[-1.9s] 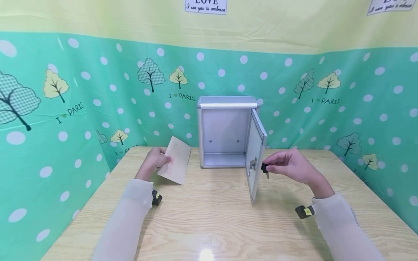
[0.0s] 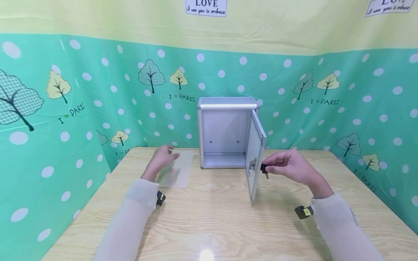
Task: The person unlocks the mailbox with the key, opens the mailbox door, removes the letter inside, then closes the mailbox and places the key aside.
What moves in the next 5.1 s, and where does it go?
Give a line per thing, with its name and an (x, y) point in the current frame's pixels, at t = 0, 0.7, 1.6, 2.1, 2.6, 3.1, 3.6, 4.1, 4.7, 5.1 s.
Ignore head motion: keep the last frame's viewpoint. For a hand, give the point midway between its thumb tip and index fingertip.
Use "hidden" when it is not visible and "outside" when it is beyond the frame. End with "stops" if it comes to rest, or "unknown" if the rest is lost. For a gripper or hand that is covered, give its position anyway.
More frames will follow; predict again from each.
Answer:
gray mailbox door with red characters: (255, 156) (255, 156) (255, 156) (254, 157) (248, 156) (241, 153) (235, 150) (231, 146) (228, 143) (227, 140)
black-headed keys: (264, 170) (264, 170) (265, 169) (263, 169) (253, 169) (241, 167) (230, 164) (220, 157) (214, 150) (212, 146)
left hand: (172, 151) (187, 141) (198, 141) stops
right hand: (265, 168) (265, 169) (265, 168) (264, 168) (254, 169) (241, 167) (229, 164) (219, 159) (211, 151) (208, 148)

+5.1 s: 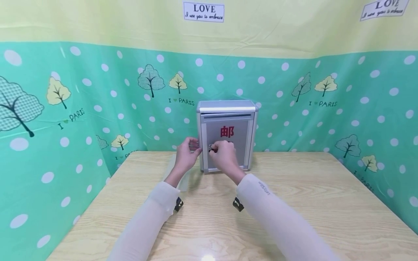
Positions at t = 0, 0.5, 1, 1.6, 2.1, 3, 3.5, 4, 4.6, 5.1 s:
black-headed keys: (212, 149) (210, 146) hidden hidden hidden hidden hidden hidden hidden (212, 160)
right hand: (208, 150) (207, 149) (205, 150) (204, 151) (204, 152) (205, 153) (205, 154) (205, 154) (205, 155) (209, 161)

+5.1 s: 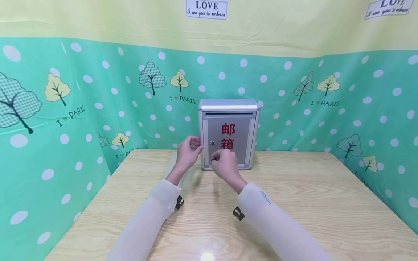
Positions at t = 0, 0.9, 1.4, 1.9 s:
black-headed keys: (214, 159) (210, 176) stops
right hand: (210, 160) (208, 172) (208, 172) (210, 168)

